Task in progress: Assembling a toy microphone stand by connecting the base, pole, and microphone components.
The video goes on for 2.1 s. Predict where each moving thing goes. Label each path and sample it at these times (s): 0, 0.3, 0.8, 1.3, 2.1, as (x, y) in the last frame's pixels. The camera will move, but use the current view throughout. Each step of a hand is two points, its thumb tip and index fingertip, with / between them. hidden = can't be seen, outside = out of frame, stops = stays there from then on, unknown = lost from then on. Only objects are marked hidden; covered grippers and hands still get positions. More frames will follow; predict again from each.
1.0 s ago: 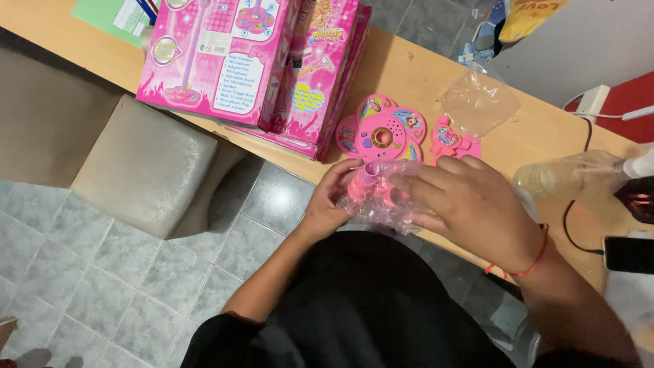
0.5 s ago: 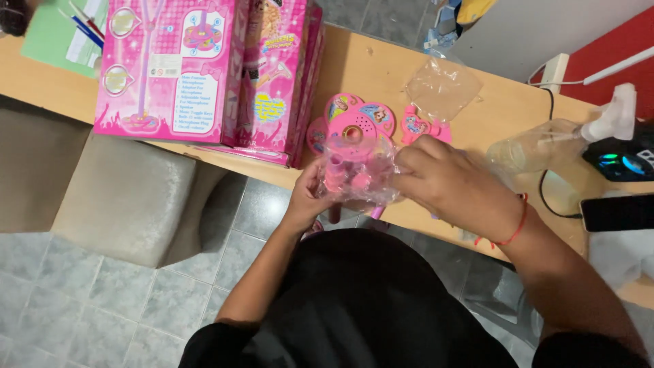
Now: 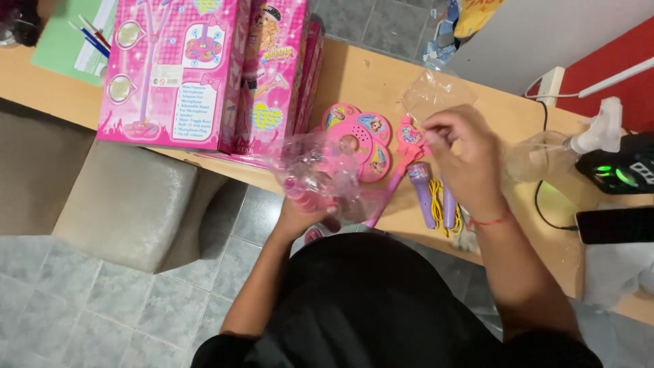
clear crinkled plastic bag: (319, 172) (269, 161) (326, 183) (335, 208) (303, 211)
pink stand tube with collar: (301, 192) (264, 199) (287, 204) (291, 215) (279, 218)
pink and purple pole: (389, 190) (393, 182) (411, 197) (406, 205) (288, 228)
left hand: (333, 215)/(323, 191) (303, 206)/(287, 191) (316, 219)/(310, 188) (309, 230)/(308, 204) (295, 235)/(298, 203)
right hand: (419, 138)/(416, 129) (376, 206)/(380, 201) (395, 227)/(415, 204) (356, 207)/(355, 191) (292, 238)/(294, 225)

